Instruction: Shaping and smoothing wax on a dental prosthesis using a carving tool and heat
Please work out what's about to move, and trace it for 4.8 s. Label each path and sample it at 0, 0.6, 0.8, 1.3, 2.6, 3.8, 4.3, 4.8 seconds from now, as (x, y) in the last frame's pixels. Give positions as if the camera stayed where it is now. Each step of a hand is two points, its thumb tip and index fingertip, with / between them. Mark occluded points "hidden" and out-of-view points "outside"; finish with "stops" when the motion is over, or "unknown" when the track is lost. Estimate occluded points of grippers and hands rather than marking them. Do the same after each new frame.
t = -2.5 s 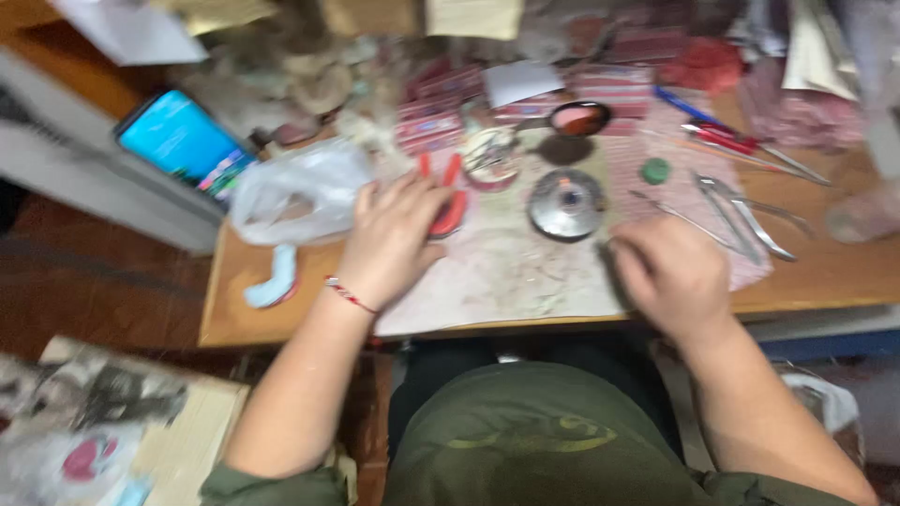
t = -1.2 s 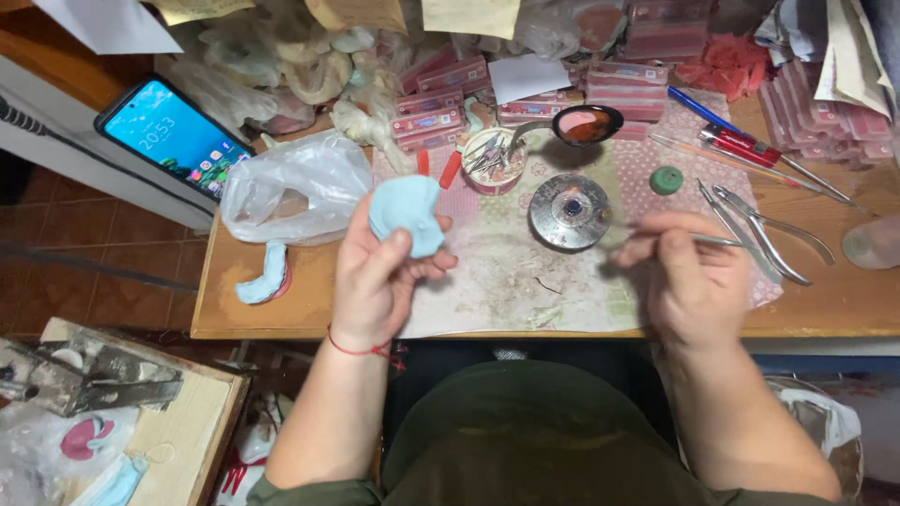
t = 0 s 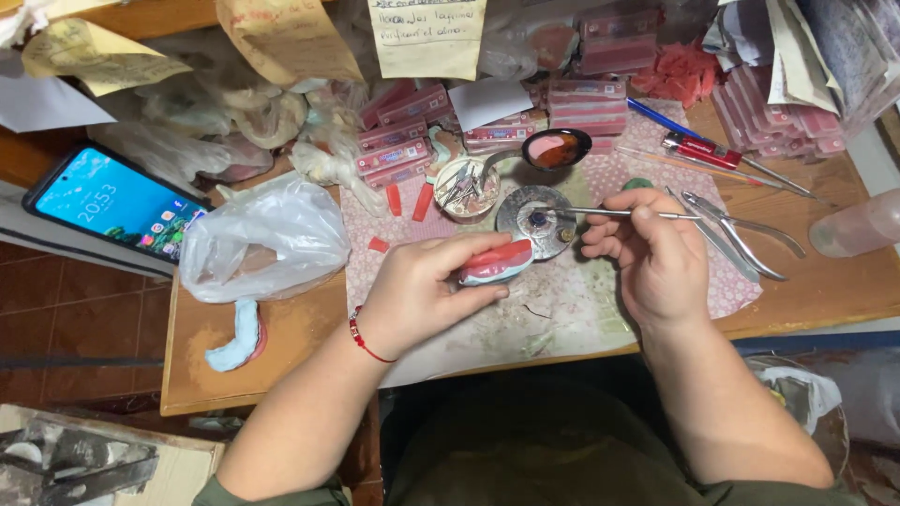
metal wax carving tool: (629, 214) (638, 203) (638, 169) (646, 168) (613, 207) (635, 171) (593, 251) (606, 254)
left hand: (503, 292)/(506, 242) (495, 297)/(495, 240) (493, 294)/(487, 242) (491, 294)/(493, 249) (492, 290)/(489, 249) stops
right hand: (639, 209)/(611, 202) (656, 197)/(627, 193) (652, 159)/(640, 159) (663, 161)/(646, 160) (624, 195)/(615, 201) (639, 160)/(624, 160) (610, 246)/(590, 245) (620, 253)/(604, 249)

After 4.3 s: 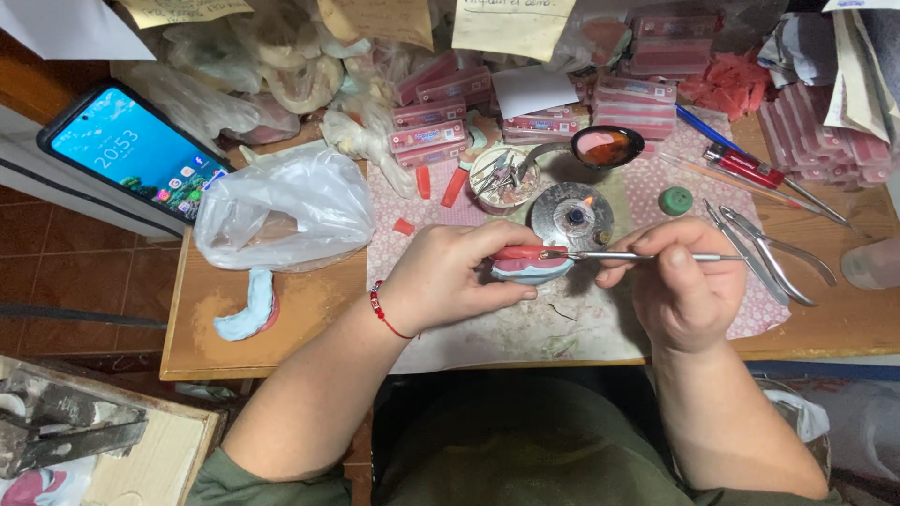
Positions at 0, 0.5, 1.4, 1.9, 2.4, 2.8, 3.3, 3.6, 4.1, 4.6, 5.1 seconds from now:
metal wax carving tool: (641, 256) (655, 261) (655, 257) (657, 256) (619, 267) (694, 173) (674, 214) (633, 259) (637, 261) (703, 207) (713, 181)
right hand: (667, 253)/(643, 250) (679, 261)/(658, 255) (685, 257)/(661, 252) (690, 257)/(662, 252) (636, 277)/(619, 266) (711, 163)/(690, 162) (712, 208)/(679, 206) (651, 261)/(630, 251) (662, 266)/(640, 255) (736, 210)/(703, 203) (732, 172)/(698, 166)

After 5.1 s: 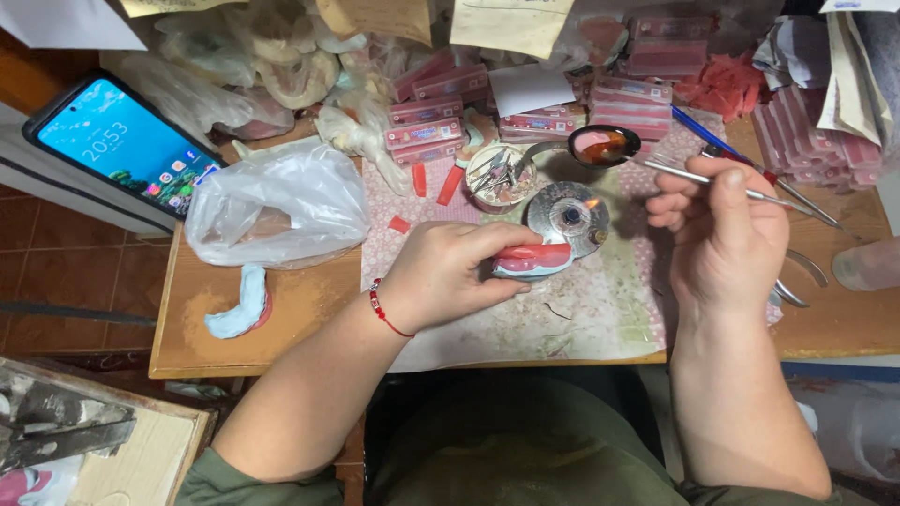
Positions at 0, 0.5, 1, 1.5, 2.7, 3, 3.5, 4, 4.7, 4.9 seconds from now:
metal wax carving tool: (710, 181) (641, 260) (630, 262) (662, 244) (620, 253) (626, 256) (646, 241) (711, 183) (649, 234) (631, 252)
right hand: (730, 172)/(695, 166) (666, 263)/(639, 253) (651, 265)/(623, 255) (698, 238)/(668, 234) (645, 255)/(621, 245) (650, 261)/(624, 253) (680, 232)/(651, 231) (736, 176)/(702, 170) (688, 231)/(655, 226) (657, 250)/(629, 243)

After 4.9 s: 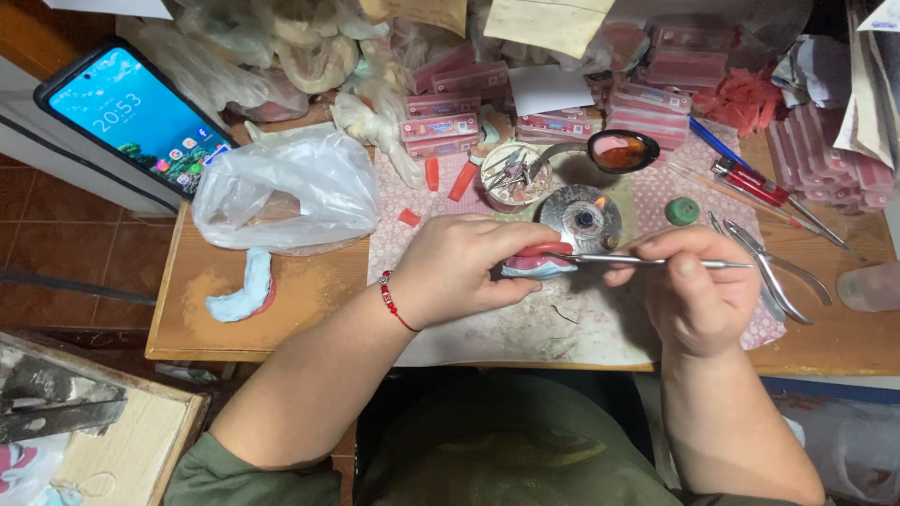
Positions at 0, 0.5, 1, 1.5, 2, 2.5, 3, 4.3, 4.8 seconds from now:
metal wax carving tool: (648, 260) (656, 255) (683, 236) (709, 185) (647, 257) (669, 254) (712, 188) (647, 261) (714, 189)
right hand: (676, 259)/(646, 251) (690, 252)/(660, 247) (722, 227)/(691, 229) (730, 174)/(696, 170) (673, 254)/(645, 249) (699, 249)/(672, 248) (738, 177)/(705, 172) (676, 266)/(648, 255) (730, 178)/(705, 174)

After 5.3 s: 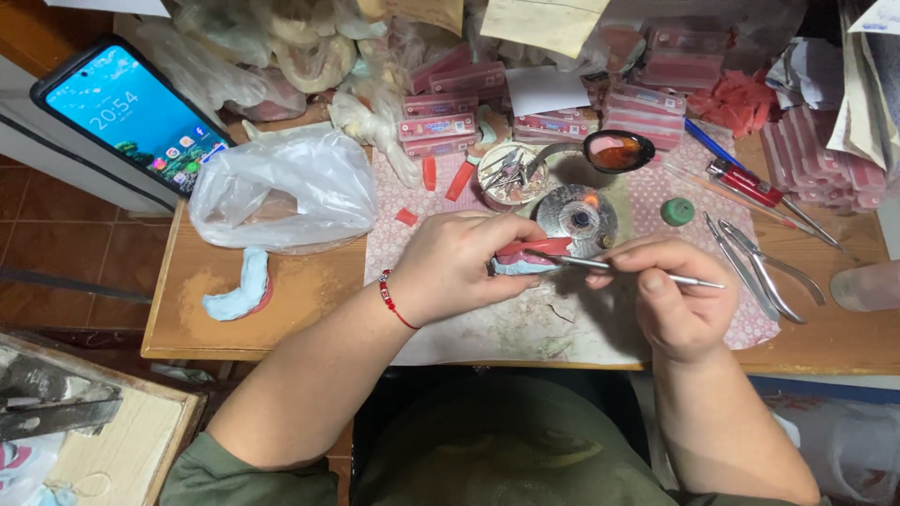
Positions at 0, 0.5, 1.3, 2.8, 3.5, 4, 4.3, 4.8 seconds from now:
metal wax carving tool: (624, 268) (637, 269) (672, 247) (650, 256) (632, 273) (705, 190) (694, 216) (643, 274)
left hand: (538, 277)/(534, 240) (535, 271)/(535, 241) (541, 277)/(535, 240) (530, 269)/(553, 240) stops
right hand: (644, 278)/(622, 263) (658, 277)/(633, 264) (702, 245)/(678, 240) (678, 251)/(652, 250) (646, 279)/(619, 270) (723, 180)/(695, 177) (732, 214)/(697, 209) (669, 279)/(640, 272)

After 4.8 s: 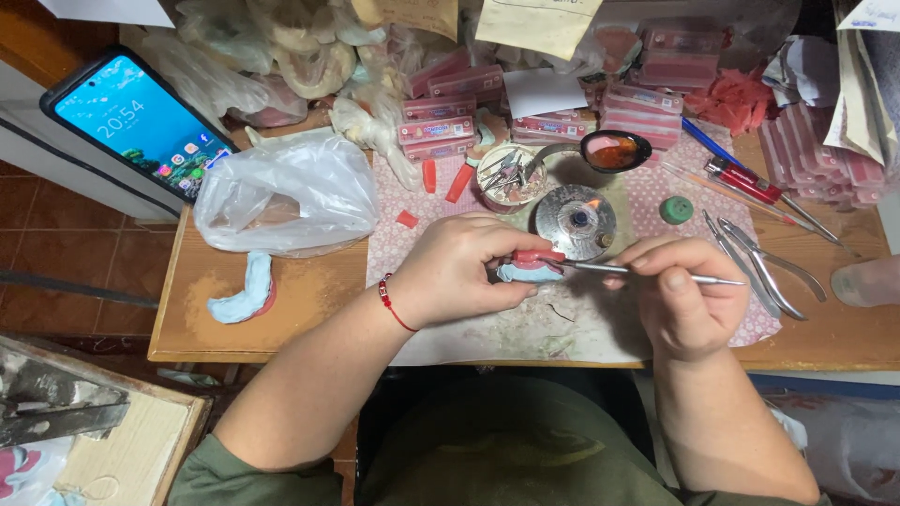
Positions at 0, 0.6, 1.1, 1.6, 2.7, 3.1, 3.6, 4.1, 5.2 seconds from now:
blue dental cast with red wax rim: (527, 266) (534, 262) (542, 255) (539, 247) (526, 259) (528, 243) (514, 223) (555, 211) (549, 232)
metal wax carving tool: (641, 271) (632, 273) (671, 259) (708, 235) (597, 203) (561, 250) (715, 176) (702, 178) (669, 236)
left hand: (538, 288)/(550, 243) (537, 286)/(553, 243) (540, 280)/(549, 235) (532, 275)/(532, 230) (505, 264)/(513, 236) (532, 307)/(535, 181) (529, 275)/(511, 158) (553, 250)/(567, 154) (562, 253)/(568, 200)
right hand: (667, 276)/(638, 270) (649, 280)/(620, 274) (714, 256)/(674, 253) (754, 231)/(716, 231) (548, 303)/(587, 277) (537, 300)/(543, 299) (735, 172)/(716, 152) (715, 169)/(699, 169) (690, 234)/(673, 229)

